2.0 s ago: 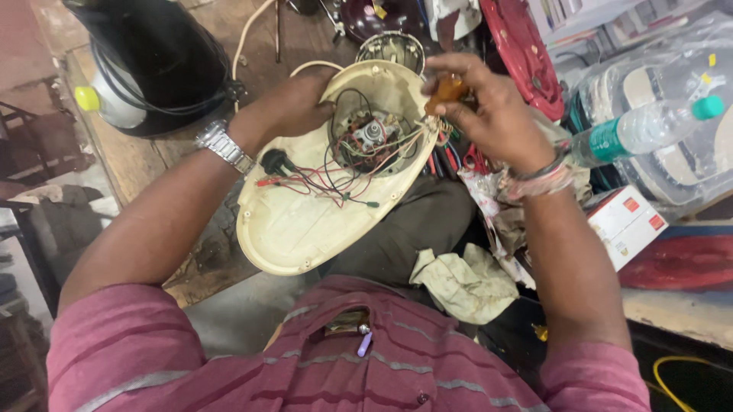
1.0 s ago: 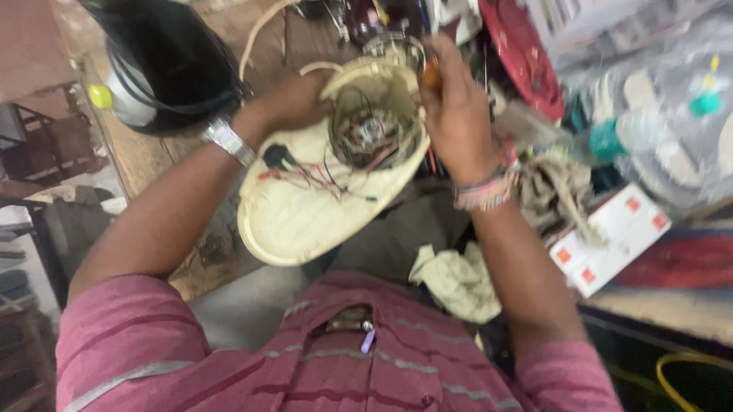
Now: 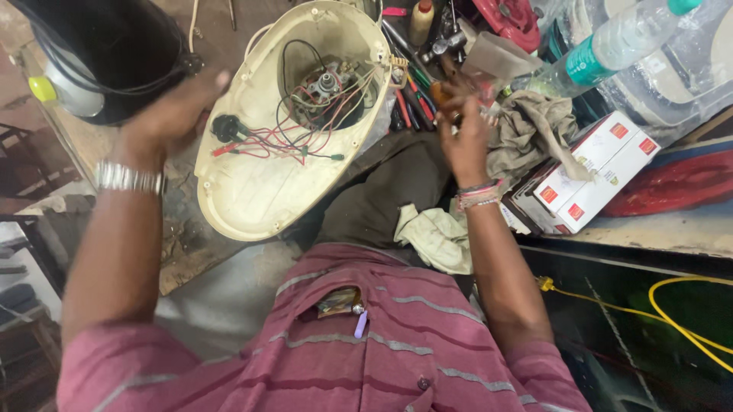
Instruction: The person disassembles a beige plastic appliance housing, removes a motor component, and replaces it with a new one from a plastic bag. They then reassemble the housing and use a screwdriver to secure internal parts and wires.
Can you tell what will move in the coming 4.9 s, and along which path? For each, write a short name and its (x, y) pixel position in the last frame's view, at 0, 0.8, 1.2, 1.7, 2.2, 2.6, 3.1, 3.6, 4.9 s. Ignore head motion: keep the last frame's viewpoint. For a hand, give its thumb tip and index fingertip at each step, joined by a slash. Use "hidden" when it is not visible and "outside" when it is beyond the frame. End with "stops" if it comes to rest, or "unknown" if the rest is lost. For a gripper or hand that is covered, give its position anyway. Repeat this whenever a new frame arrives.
beige plastic appliance housing: (295, 124) (371, 91) (403, 80) (413, 79) (393, 109) (397, 120) (395, 120) (441, 94) (355, 153)
left hand: (223, 79)/(225, 83) (308, 65)/(331, 73) (335, 107)/(307, 83) (372, 126)/(335, 67) (353, 138)/(326, 72) (333, 91)/(326, 70) (330, 96)/(332, 64) (359, 106)/(343, 76) (298, 119)/(313, 90)
right hand: (441, 114)/(452, 107) (373, 197)/(362, 111) (412, 182)/(405, 107) (436, 171)/(427, 109) (422, 222)/(385, 188) (422, 215)/(409, 162) (438, 85)/(443, 38) (486, 80)/(485, 46) (404, 147)/(421, 98)

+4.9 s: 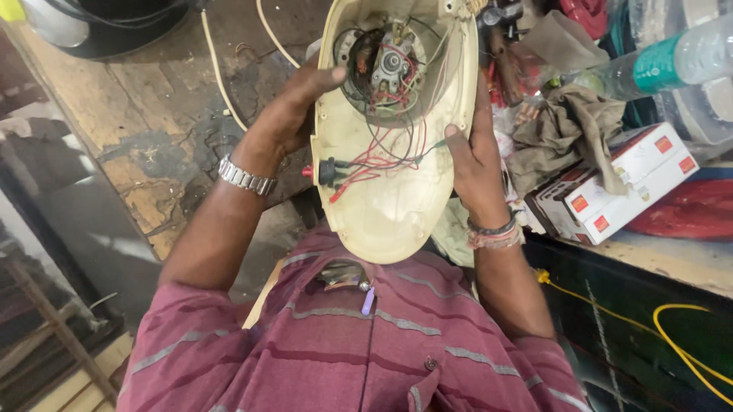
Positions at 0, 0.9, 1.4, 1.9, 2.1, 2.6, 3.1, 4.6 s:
beige plastic appliance housing: (393, 126) (348, 115) (365, 121) (358, 128) (356, 129) (358, 128) (358, 127) (362, 122)
orange-handled screwdriver: hidden (463, 71) (469, 74) (644, 12) (443, 61) (370, 73) (369, 67) (353, 72)
left hand: (341, 79)/(354, 44) (305, 28)/(336, 43) (323, 52)/(338, 52) (319, 61)/(346, 63) (323, 62)/(354, 56) (328, 63)/(356, 40) (327, 59)/(358, 36) (321, 46)/(351, 54)
right hand: (448, 127)/(477, 73) (462, 115)/(452, 107) (462, 73)/(483, 40) (614, 56)/(661, 20) (459, 78)/(499, 32) (377, 89)/(364, 32) (372, 82)/(369, 34) (350, 88)/(330, 36)

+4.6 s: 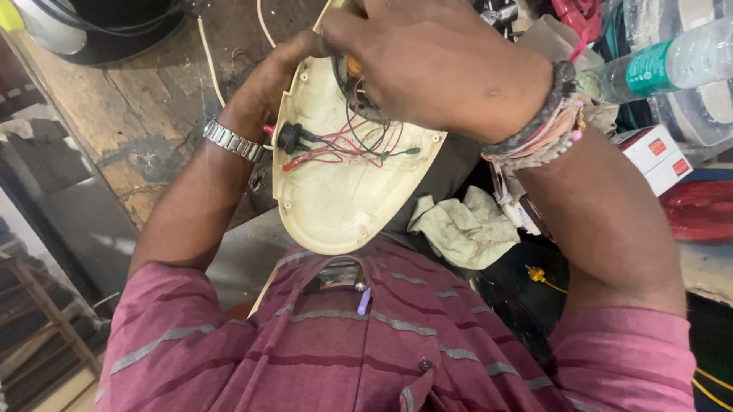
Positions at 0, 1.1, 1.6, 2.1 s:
orange-handled screwdriver: (355, 68) hidden hidden (333, 49)
left hand: (323, 45)/(353, 53) (313, 46)/(345, 50) (318, 27)/(349, 45) (332, 13)/(367, 24)
right hand: (352, 84)/(332, 31) (342, 79)/(322, 38) (323, 47)/(333, 14) (345, 41)/(342, 8)

